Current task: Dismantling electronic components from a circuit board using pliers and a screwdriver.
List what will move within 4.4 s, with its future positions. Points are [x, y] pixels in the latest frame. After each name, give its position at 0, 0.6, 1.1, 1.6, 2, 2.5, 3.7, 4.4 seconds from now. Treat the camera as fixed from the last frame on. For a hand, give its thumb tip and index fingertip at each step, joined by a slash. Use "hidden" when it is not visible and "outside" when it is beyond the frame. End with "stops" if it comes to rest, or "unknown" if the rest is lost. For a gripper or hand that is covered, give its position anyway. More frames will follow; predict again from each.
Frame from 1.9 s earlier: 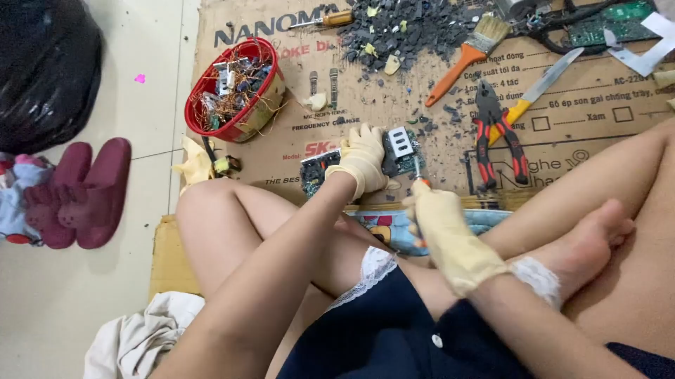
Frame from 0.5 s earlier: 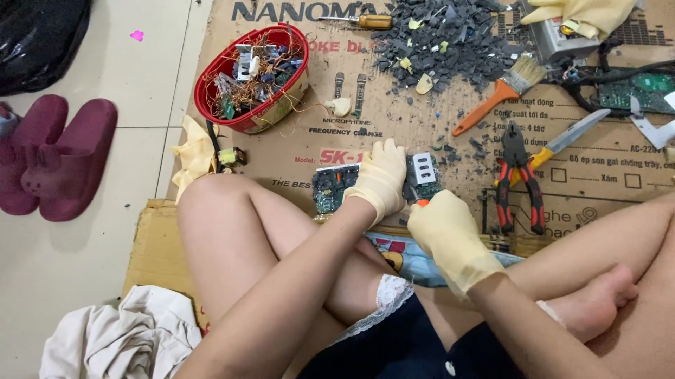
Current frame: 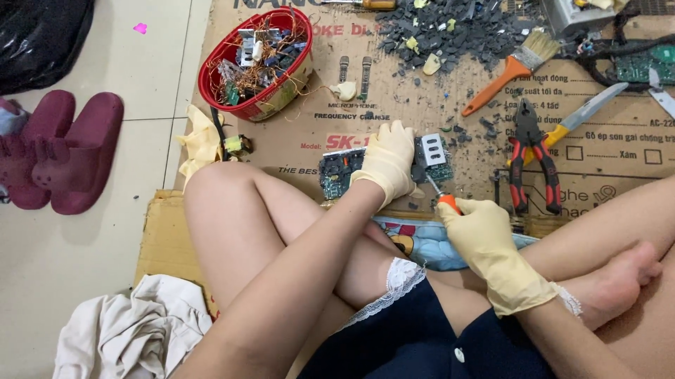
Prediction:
orange and blue screwdriver: [449, 204] [435, 199] [439, 195] [431, 180] [428, 183] [438, 192] [434, 177] [472, 190]
left hand: [410, 192]/[405, 142] [404, 191]/[404, 146] [404, 188]/[403, 144] [401, 170]/[405, 143] [410, 158]/[415, 150] [419, 172]/[413, 135] [414, 187]/[403, 139] [415, 194]/[408, 136]
right hand: [440, 210]/[446, 207] [427, 200]/[428, 212] [432, 192]/[434, 215] [429, 176]/[427, 179] [425, 173]/[423, 186] [426, 190]/[437, 209] [423, 174]/[434, 205] [465, 197]/[464, 211]

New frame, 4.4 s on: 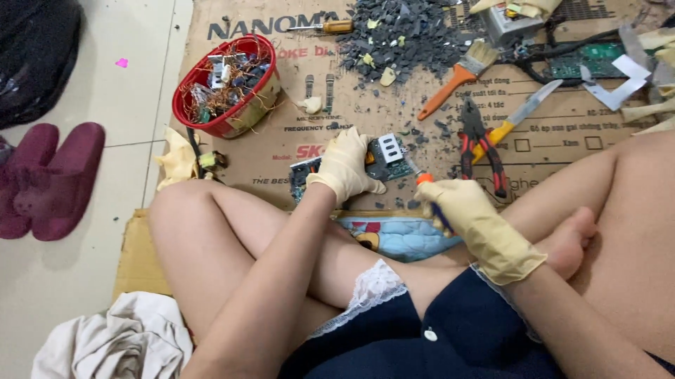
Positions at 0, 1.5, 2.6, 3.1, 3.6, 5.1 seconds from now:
green circuit board with metal heat sinks: [351, 169] [356, 169] [358, 162] [357, 159] [355, 155] [296, 139]
orange and blue screwdriver: [426, 183] [431, 184] [430, 163] [430, 163] [427, 158] [377, 166]
left hand: [378, 194]/[367, 142] [378, 184]/[372, 160] [380, 180]/[378, 151] [380, 175]/[374, 153] [396, 178]/[379, 140] [273, 117]/[267, 122]
right hand: [420, 190]/[422, 204] [403, 164]/[394, 160] [466, 133]/[460, 141] [460, 155]/[457, 155] [423, 182]/[431, 190] [380, 168]/[377, 171]

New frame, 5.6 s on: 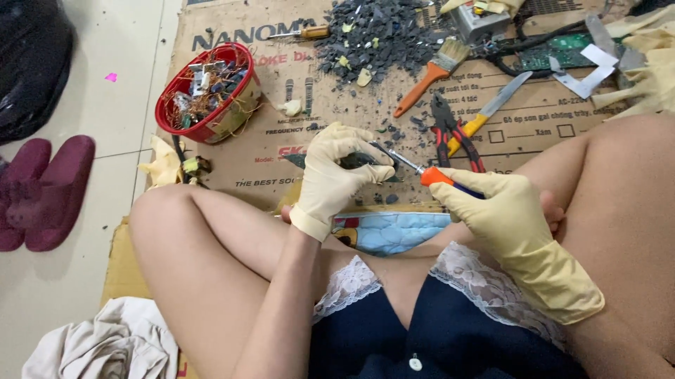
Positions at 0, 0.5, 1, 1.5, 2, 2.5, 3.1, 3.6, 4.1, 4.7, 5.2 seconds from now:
green circuit board with metal heat sinks: [346, 160] [351, 145] [300, 145] [323, 153] [323, 149] [380, 129] [385, 141] [392, 145] [397, 148] [395, 142] [379, 146]
orange and blue screwdriver: [436, 178] [450, 166] [379, 160] [370, 150] [375, 114] [432, 106] [471, 166] [471, 179] [470, 175] [457, 175] [452, 177]
left hand: [390, 179]/[384, 160] [375, 150]/[363, 136] [309, 136]/[297, 130] [348, 154]/[329, 146] [348, 177]/[306, 156] [323, 106]/[361, 105] [379, 118]/[385, 117] [393, 127]/[392, 123] [400, 126]/[395, 121] [398, 120]/[397, 118] [398, 132]/[395, 132]
right hand: [437, 192]/[444, 169] [448, 174]/[455, 162] [385, 171]/[388, 160] [345, 116]/[355, 151] [347, 136]/[354, 131] [397, 129]/[418, 127] [470, 169]/[468, 160] [476, 183]/[476, 190] [466, 187]/[464, 186] [443, 191]/[465, 166] [444, 165]/[459, 173]

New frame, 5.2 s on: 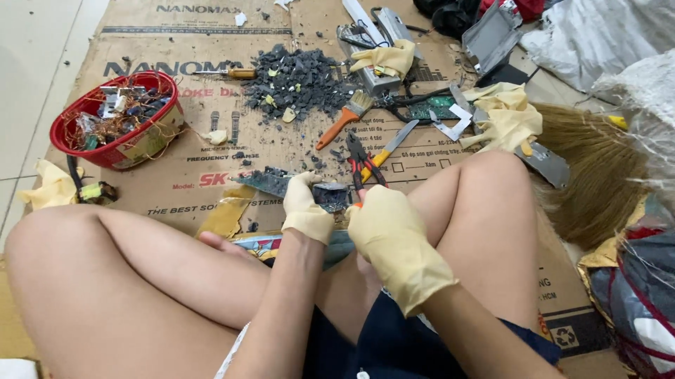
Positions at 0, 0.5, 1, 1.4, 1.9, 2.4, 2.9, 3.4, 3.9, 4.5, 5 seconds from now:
green circuit board with metal heat sinks: [298, 189] [296, 188] [283, 186] [281, 196] [277, 193] [275, 192] [275, 199] [269, 199] [277, 192] [269, 199] [273, 196]
orange and blue screwdriver: [359, 208] [353, 201] [355, 173] [325, 184] [366, 159] [351, 199] [343, 209] [344, 214] [336, 205] [334, 205] [329, 203]
left hand: [314, 177]/[312, 178] [307, 168]/[307, 169] [288, 169]/[288, 169] [304, 179]/[305, 180] [287, 174]/[289, 178] [286, 176]/[289, 177] [290, 182]/[294, 184] [287, 184]/[287, 186] [303, 183]/[295, 194] [308, 165]/[296, 188] [281, 235]/[278, 170]
right hand: [352, 196]/[364, 206] [342, 201]/[382, 194] [335, 182]/[348, 181] [333, 196]/[336, 192] [349, 179]/[355, 169] [346, 208]/[352, 203] [333, 213]/[355, 218] [336, 222]/[347, 217] [332, 211]/[345, 213] [332, 207]/[339, 210] [334, 203]/[333, 208]

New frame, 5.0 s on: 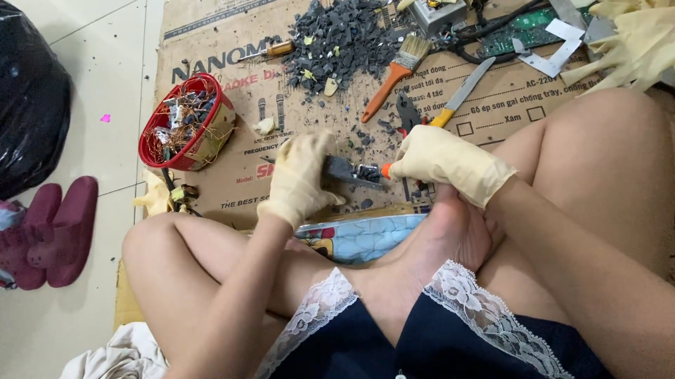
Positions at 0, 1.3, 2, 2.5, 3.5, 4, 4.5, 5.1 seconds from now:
green circuit board with metal heat sinks: [329, 167] [340, 213] [340, 210] [337, 212] [336, 213] [336, 222] [336, 224] [329, 220]
orange and blue screwdriver: [390, 169] [384, 184] [386, 183] [375, 189] [355, 160] [343, 162] hidden hidden
left hand: [343, 208]/[331, 136] [350, 211]/[350, 197] [344, 204]/[346, 198] [344, 204]/[347, 198] [348, 202]/[351, 196] [353, 212]/[351, 202] [356, 213]/[355, 203] [347, 179]/[339, 192]
right hand: [396, 171]/[397, 174] [380, 189]/[400, 190] [387, 183]/[400, 188] [378, 196]/[381, 197] [327, 143]/[345, 170] [311, 141]/[341, 167] [317, 159]/[347, 181] [316, 170]/[338, 184]

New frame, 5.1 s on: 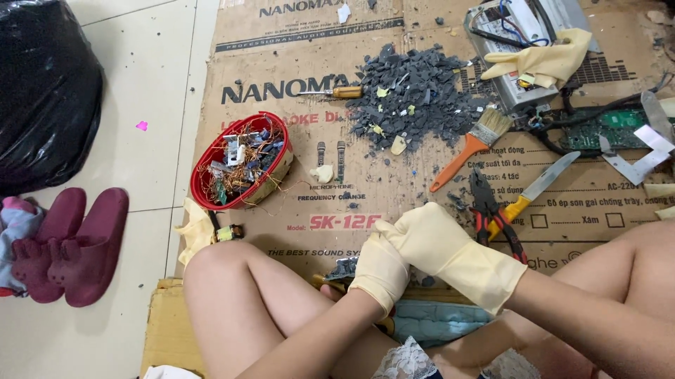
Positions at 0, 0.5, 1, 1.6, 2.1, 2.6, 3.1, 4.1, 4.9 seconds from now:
green circuit board with metal heat sinks: [380, 270] [380, 270] [381, 266] [384, 263] [387, 255] [382, 263] [396, 254] [383, 256] [398, 258]
orange and blue screwdriver: hidden hidden hidden hidden [459, 237] [434, 247] [411, 255] [504, 176] [502, 159]
left hand: [405, 230]/[391, 238] [410, 237]/[391, 235] [409, 247]/[390, 236] [408, 253]/[396, 236] [397, 254]/[398, 243] [401, 244]/[402, 231] [402, 227]/[405, 213] [397, 253]/[396, 241] [406, 243]/[408, 240]
right hand: [382, 231]/[406, 251] [376, 226]/[394, 241] [377, 236]/[385, 238] [386, 226]/[387, 229] [453, 198]/[460, 231] [387, 221]/[397, 228] [332, 272]/[352, 266] [470, 210]/[463, 206] [449, 238]/[462, 233]

